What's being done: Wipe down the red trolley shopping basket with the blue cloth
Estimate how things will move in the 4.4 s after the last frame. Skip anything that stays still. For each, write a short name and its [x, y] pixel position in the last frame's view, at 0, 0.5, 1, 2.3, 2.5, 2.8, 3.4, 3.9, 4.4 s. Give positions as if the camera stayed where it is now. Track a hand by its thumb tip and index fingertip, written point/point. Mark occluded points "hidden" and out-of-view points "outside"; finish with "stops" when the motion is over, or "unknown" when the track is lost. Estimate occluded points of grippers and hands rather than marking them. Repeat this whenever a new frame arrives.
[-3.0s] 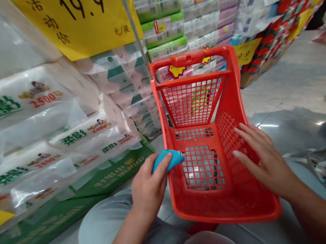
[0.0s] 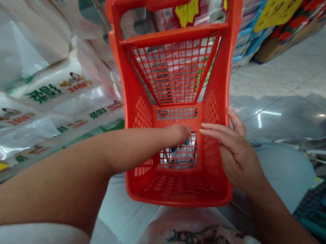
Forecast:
red trolley shopping basket: [177, 112] [172, 113] [171, 110] [174, 120] [170, 121] [171, 120] [170, 123] stops
blue cloth: hidden hidden [171, 126] [178, 117] [158, 116] [158, 119] [168, 118] [189, 127] [188, 131]
right hand: [220, 142]/[200, 134] [216, 141]/[196, 135] [215, 143]/[195, 139] [207, 175]/[194, 174] [207, 172]/[195, 173] [206, 174]/[193, 175] [206, 176]/[195, 181] [205, 176]/[192, 179] [205, 174]/[195, 177]

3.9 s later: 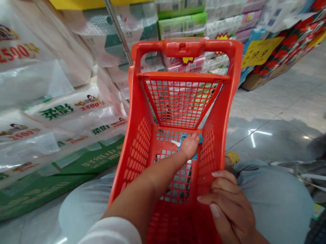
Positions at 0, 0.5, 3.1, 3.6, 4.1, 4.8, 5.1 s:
red trolley shopping basket: [177, 145] [179, 145] [190, 143] [188, 142] [187, 142] [183, 163] [179, 154]
blue cloth: [190, 145] [190, 150] hidden hidden [155, 170] [182, 163] [157, 117]
left hand: [195, 142]/[197, 141] [196, 147]/[199, 146] [162, 145]/[164, 148] unknown
right hand: [214, 203]/[202, 206] [214, 201]/[204, 204] [230, 202]/[236, 220] [233, 204]/[241, 224] [232, 201]/[239, 219] [172, 134]/[178, 117] [150, 103]/[153, 94]

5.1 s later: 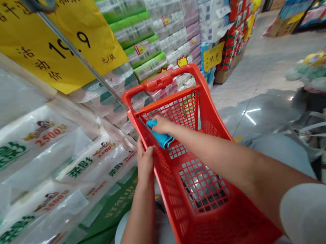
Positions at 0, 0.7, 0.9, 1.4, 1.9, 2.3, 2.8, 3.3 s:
red trolley shopping basket: [191, 157] [180, 140] [179, 138] [181, 137] [182, 137] [182, 137] [183, 145] [184, 154]
blue cloth: [161, 136] [153, 144] [138, 125] [164, 159] [146, 142] [161, 154] [166, 158] [160, 164]
left hand: [153, 144]/[143, 130] [149, 146]/[137, 134] [147, 144]/[137, 132] [149, 145]/[138, 134] [146, 143]/[139, 134] [148, 143]/[139, 133] [150, 144]/[141, 133] [148, 148]/[140, 136]
right hand: [151, 128]/[151, 120] [148, 136]/[147, 132] [136, 125]/[133, 118] [158, 148]/[159, 148] [144, 133]/[142, 128] [161, 147]/[160, 144] [161, 150]/[164, 149] [155, 154]/[154, 144]

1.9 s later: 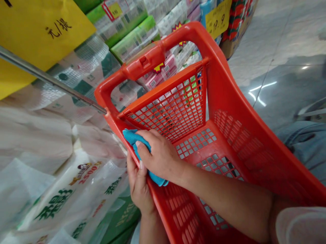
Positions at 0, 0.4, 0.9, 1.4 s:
red trolley shopping basket: [196, 144] [197, 145] [201, 158] [206, 175]
blue cloth: [144, 155] [167, 158] [174, 162] [167, 180]
left hand: [143, 160]/[132, 146] [146, 160]/[131, 145] [148, 162]/[134, 145] [147, 171]/[133, 150]
right hand: [139, 142]/[136, 134] [166, 150]/[164, 145] [167, 153]/[170, 151] [160, 169]/[156, 153]

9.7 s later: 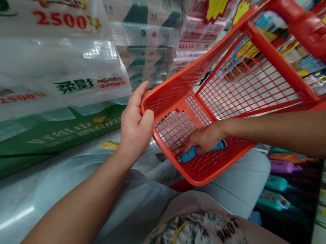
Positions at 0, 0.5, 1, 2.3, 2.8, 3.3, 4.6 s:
red trolley shopping basket: [219, 105] [219, 103] [212, 104] [216, 109] [213, 107] [216, 108] [218, 108]
blue cloth: [199, 150] [227, 139] [246, 130] hidden hidden hidden [173, 137]
left hand: [152, 110]/[150, 84] [151, 110]/[146, 84] [148, 115]/[146, 85] [156, 116]/[166, 97] [156, 114]/[165, 96] [155, 115]/[163, 98] [153, 116]/[164, 97]
right hand: [199, 151]/[186, 158] [233, 134]/[222, 142] [258, 128]/[246, 136] unknown

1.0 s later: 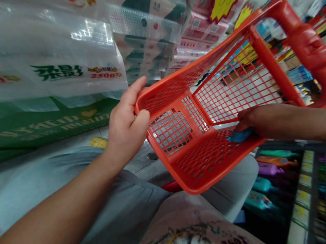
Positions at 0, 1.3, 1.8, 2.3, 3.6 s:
red trolley shopping basket: [214, 107] [219, 112] [216, 110] [219, 111] [221, 112]
blue cloth: [241, 135] hidden hidden hidden [168, 138]
left hand: [145, 113]/[145, 80] [154, 115]/[167, 95] [154, 113]/[166, 94] [153, 114]/[163, 96] [151, 115]/[165, 96]

